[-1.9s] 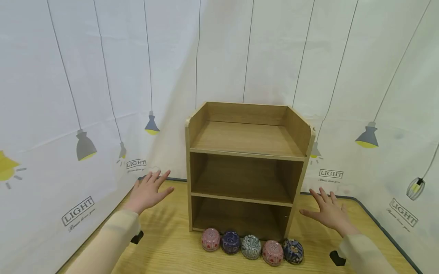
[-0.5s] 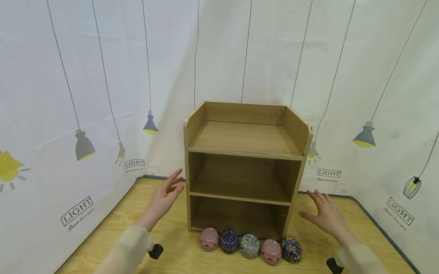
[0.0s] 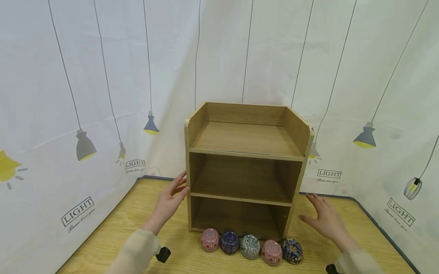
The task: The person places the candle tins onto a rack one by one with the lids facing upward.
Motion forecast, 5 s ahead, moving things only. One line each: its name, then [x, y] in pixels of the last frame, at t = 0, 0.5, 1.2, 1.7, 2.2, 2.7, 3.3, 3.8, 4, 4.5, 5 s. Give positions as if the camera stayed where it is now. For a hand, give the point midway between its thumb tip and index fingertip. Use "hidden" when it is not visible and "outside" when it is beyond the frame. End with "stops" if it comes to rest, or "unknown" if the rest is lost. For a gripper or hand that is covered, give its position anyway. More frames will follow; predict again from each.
right hand: [298, 201] [299, 206] [294, 214] [290, 220] [288, 224] [287, 234] [287, 240] [287, 242] stops

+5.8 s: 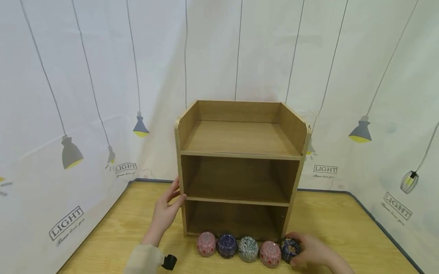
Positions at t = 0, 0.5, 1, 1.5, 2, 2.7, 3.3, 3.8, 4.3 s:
dark blue floral candle tin: [291, 250] [294, 250] [295, 248] [296, 247] [297, 246] [295, 246] [295, 246] [295, 244] [294, 242]
right hand: [285, 245] [288, 245] [288, 242] [289, 241] [290, 240] [288, 241] [289, 241] [288, 238] [287, 236]

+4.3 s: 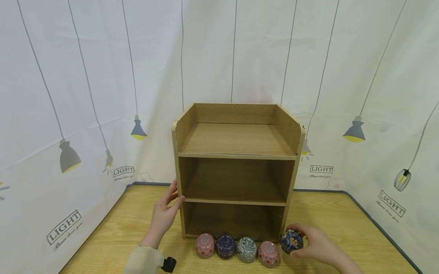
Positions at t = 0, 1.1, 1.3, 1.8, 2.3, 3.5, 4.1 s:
dark blue floral candle tin: [292, 241] [290, 239] [288, 238] [287, 237] [285, 234] [284, 229] [284, 228]
right hand: [284, 235] [283, 234] [282, 233] [280, 231] [279, 230] [278, 224] [278, 223]

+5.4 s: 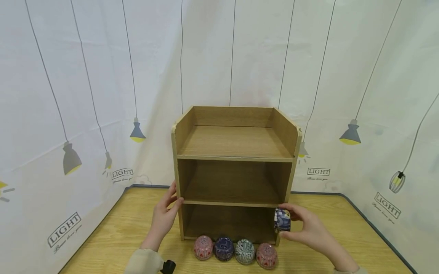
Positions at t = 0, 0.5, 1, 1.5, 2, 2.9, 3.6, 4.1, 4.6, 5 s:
dark blue floral candle tin: [283, 220] [282, 215] [283, 211] [281, 208] [278, 205] [274, 198] [269, 192] [265, 188] [259, 181] [257, 176]
right hand: [275, 216] [276, 212] [276, 206] [273, 202] [271, 200] [268, 193] [265, 187] [262, 184] [257, 178] [255, 174]

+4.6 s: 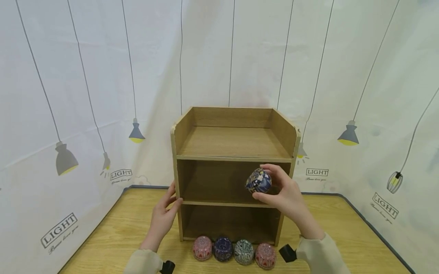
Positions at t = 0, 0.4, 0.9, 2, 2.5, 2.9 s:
dark blue floral candle tin: [259, 181] [256, 177] [253, 171] [244, 152] [237, 143] [230, 140]
right hand: [256, 178] [254, 174] [252, 169] [242, 151] [235, 142] [229, 138]

